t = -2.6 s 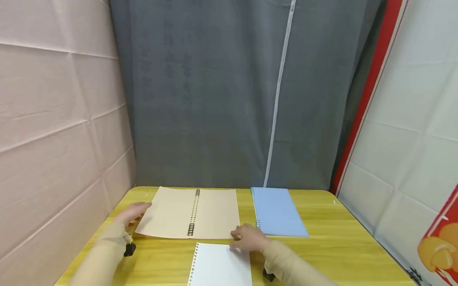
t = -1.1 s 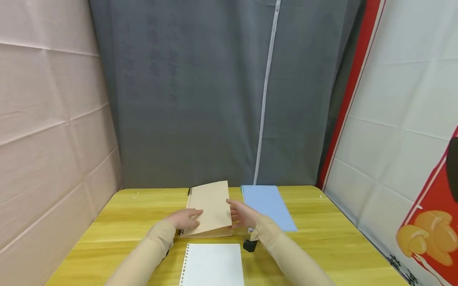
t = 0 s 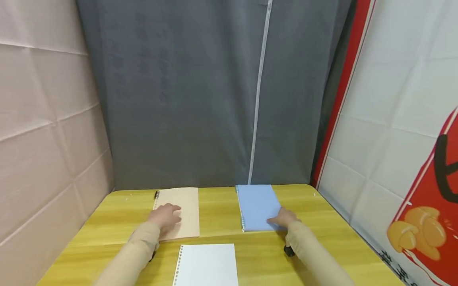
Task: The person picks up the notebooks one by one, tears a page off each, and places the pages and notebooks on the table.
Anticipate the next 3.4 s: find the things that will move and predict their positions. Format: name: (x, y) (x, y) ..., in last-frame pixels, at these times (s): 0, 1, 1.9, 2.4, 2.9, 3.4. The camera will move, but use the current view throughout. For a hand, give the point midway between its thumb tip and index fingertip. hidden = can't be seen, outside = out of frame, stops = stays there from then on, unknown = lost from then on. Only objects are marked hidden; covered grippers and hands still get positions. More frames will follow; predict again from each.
blue spiral notebook: (259, 207) (259, 207) (249, 205) (236, 208) (234, 209) hidden
left hand: (185, 217) (246, 228) (224, 191) (203, 188) (197, 214) unknown
right hand: (275, 218) (275, 207) (250, 190) (244, 215) (257, 219) unknown

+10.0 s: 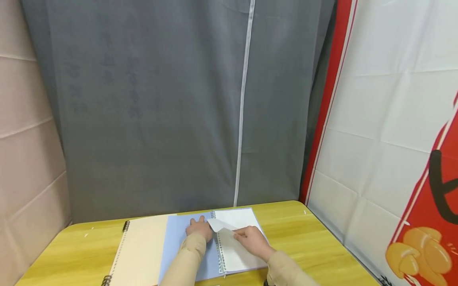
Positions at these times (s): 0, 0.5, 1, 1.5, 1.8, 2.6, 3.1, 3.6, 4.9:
blue spiral notebook: (215, 242) (215, 242) (214, 243) (215, 238) (216, 241) (218, 240) (217, 239) (216, 233) (218, 239)
white punched notebook page: (234, 242) (237, 246) (239, 248) (230, 257) (219, 267) outside outside hidden outside
left hand: (209, 229) (209, 229) (209, 234) (214, 241) stops
right hand: (232, 237) (238, 240) (238, 238) (239, 261) (240, 282) outside outside unknown

